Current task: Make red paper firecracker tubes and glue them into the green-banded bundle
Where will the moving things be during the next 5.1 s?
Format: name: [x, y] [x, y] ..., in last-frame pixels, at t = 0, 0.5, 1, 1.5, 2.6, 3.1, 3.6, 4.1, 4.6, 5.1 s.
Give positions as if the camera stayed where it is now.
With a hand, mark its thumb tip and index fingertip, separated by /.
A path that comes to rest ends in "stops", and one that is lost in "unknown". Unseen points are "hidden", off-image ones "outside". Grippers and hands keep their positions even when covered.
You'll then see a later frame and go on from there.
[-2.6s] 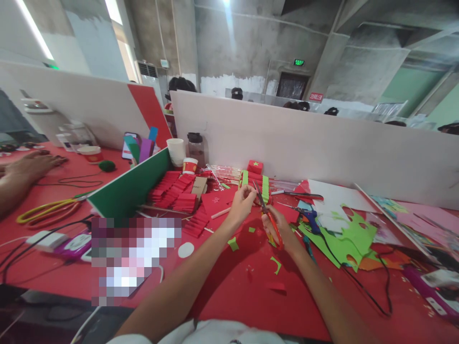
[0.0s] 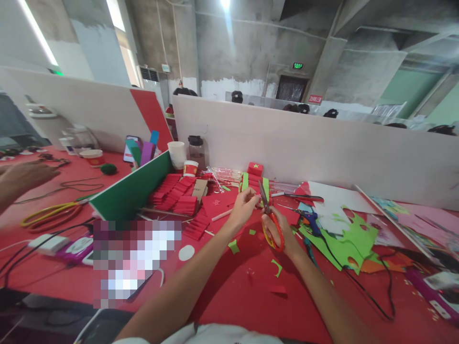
red and yellow handled scissors: [269, 218] [282, 208] [283, 209] [284, 208] [277, 212] [267, 218] stops
small green paper circle: [259, 198] [269, 210] [269, 209] [269, 209] [264, 202] [257, 193] stops
left hand: [261, 196]/[257, 201] [268, 213]/[267, 216] [267, 215]/[268, 217] [271, 210]/[269, 215] [264, 200]/[261, 203] [260, 192]/[255, 196] [257, 191]/[253, 195] [258, 193]/[254, 197] stops
right hand: [262, 217]/[262, 216] [272, 209]/[277, 202] [271, 211]/[276, 204] [272, 211]/[277, 203] [270, 212]/[267, 205] [259, 221]/[259, 215] [258, 224]/[258, 219] [260, 221]/[257, 217] stops

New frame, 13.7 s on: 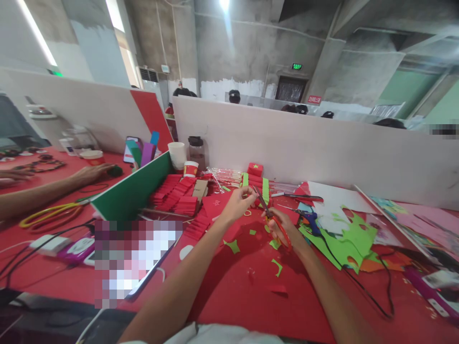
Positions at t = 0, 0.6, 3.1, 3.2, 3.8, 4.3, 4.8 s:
red and yellow handled scissors: [273, 217] [272, 217] [268, 219] [268, 219] [279, 210] stops
small green paper circle: [255, 193] [254, 193] [255, 193] [256, 193] [264, 209] stops
left hand: [258, 195]/[255, 199] [259, 196]/[255, 200] [257, 198]/[255, 200] [258, 198]/[255, 200] [265, 215]/[264, 217] [266, 209]/[264, 214] [268, 210]/[266, 214]
right hand: [268, 222]/[262, 218] [267, 219]/[263, 219] [262, 218]/[261, 220] [262, 218]/[261, 220] [267, 214]/[272, 205] [269, 214]/[273, 205] [270, 212]/[275, 205]

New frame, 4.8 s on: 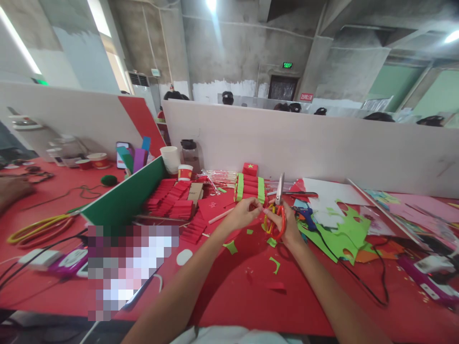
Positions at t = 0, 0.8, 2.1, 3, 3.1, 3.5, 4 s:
red and yellow handled scissors: [277, 209] [271, 212] [267, 215] [297, 202] [300, 204] [314, 214] [319, 219]
small green paper circle: [263, 208] [260, 204] [250, 195] hidden hidden hidden hidden
left hand: [263, 209]/[262, 213] [258, 201]/[257, 205] [252, 199]/[250, 201] [257, 204]/[255, 208] [258, 207]/[255, 210] [244, 208]/[245, 210] [237, 207]/[237, 210]
right hand: [265, 211]/[270, 203] [262, 216]/[261, 210] [259, 220]/[259, 218] [290, 205]/[293, 198] [298, 208]/[299, 201] [314, 215]/[315, 210] [317, 220]/[319, 215]

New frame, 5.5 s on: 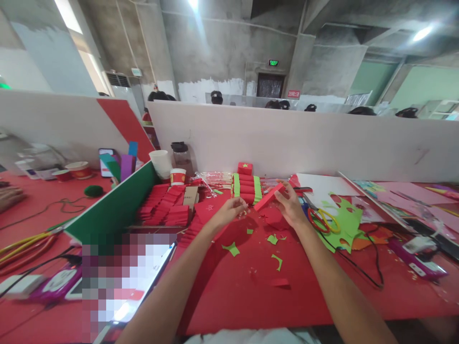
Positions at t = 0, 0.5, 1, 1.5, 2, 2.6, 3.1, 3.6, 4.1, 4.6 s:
small green paper circle: hidden hidden [245, 195] [252, 197] [261, 199] [264, 204] [268, 195] [271, 191] [271, 189] [265, 196]
red paper tube: [269, 197] [259, 197] [260, 200] [261, 202] [265, 204] [265, 208] [269, 203] [272, 206] [272, 205] [272, 201]
left hand: [251, 205]/[246, 209] [244, 195]/[239, 199] [242, 200]/[242, 199] [242, 204]/[248, 200] [248, 210]/[259, 201] [256, 210]/[261, 202] [253, 222]/[255, 222] [266, 242]/[265, 240] [265, 240]/[263, 241] [265, 234]/[266, 234]
right hand: [276, 192]/[276, 183] [266, 199]/[269, 196] [262, 205]/[264, 198] [257, 211]/[255, 200] [257, 208]/[253, 198] [256, 211]/[255, 207] [261, 202]/[260, 200] [272, 192]/[265, 192] [272, 192]/[266, 194] [261, 203]/[260, 196]

